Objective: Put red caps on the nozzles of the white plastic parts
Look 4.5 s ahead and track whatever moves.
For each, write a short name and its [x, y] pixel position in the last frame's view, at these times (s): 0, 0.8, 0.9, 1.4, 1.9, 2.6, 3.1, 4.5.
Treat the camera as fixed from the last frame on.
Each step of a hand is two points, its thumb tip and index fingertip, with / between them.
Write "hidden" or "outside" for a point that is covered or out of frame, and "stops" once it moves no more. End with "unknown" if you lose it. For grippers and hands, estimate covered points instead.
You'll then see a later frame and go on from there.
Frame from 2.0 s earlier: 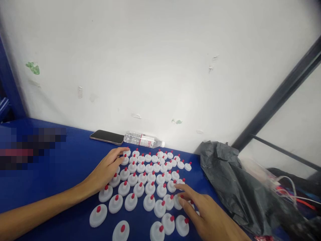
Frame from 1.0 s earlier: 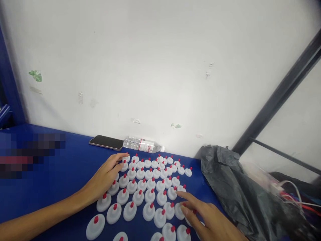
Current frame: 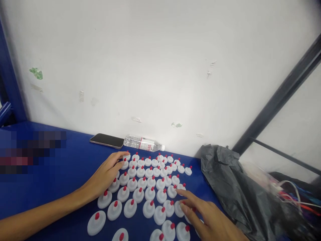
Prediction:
left hand: [123, 163]/[130, 154] [123, 163]/[130, 154] [123, 163]/[129, 154] [123, 163]/[130, 155] [124, 162]/[129, 158] [120, 154]/[130, 148] [117, 155]/[127, 157] [122, 157]/[129, 158]

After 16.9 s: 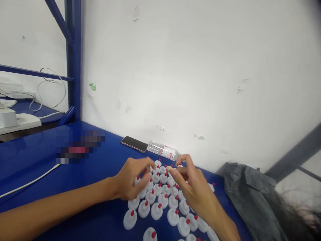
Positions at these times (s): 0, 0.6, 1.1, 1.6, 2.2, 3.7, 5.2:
white oval plastic part with nozzle: [180, 167] [177, 182] [166, 191] [166, 180] [204, 183] hidden [205, 191]
white oval plastic part with nozzle: hidden hidden hidden hidden hidden [191, 175] [168, 171]
left hand: [152, 177]/[153, 172] [151, 194]/[160, 202] [153, 195]/[160, 191] [157, 184]/[154, 191] [143, 155]/[140, 160] [144, 158]/[148, 158] [163, 162]/[150, 169]
right hand: [170, 169]/[176, 167] [164, 187]/[172, 181] [158, 200]/[163, 180] [158, 185]/[160, 176] [203, 170]/[206, 173] [182, 173]/[178, 167] [170, 176]/[161, 167]

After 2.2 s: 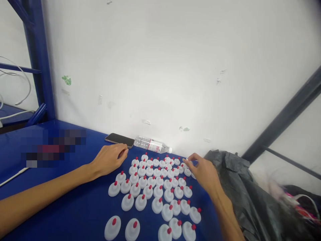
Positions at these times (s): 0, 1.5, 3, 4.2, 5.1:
white oval plastic part with nozzle: [187, 171] hidden [189, 179] stops
white oval plastic part with nozzle: hidden [157, 160] [141, 161] [193, 162] [192, 168]
left hand: [127, 151]/[125, 156] [128, 154]/[133, 153] [144, 155]/[131, 163] [124, 159]/[127, 159] [124, 160]/[128, 158]
right hand: [186, 160]/[190, 163] [165, 164]/[161, 159] [151, 168]/[141, 160] [199, 160]/[201, 160] [197, 166]/[195, 168]

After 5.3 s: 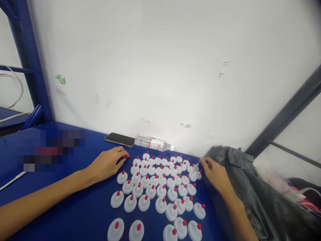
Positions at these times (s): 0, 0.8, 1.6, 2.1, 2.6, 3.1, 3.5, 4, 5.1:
white oval plastic part with nozzle: [198, 175] [196, 166] [153, 179] [150, 191] [198, 161] [200, 177] hidden hidden [200, 178]
white oval plastic part with nozzle: hidden hidden hidden hidden hidden hidden [190, 169] [190, 162] [168, 178]
small red cap: hidden [198, 160] hidden hidden hidden [121, 154] [121, 157] [123, 160] [123, 160]
left hand: [125, 160]/[129, 158] [125, 160]/[129, 158] [140, 184]/[149, 177] unknown
right hand: [200, 161]/[199, 164] [200, 160]/[196, 162] [146, 184]/[150, 159] [138, 210]/[141, 167] [198, 156]/[198, 157] [200, 167]/[201, 171] [192, 165]/[192, 168] [187, 157]/[188, 158] [161, 178]/[162, 178]

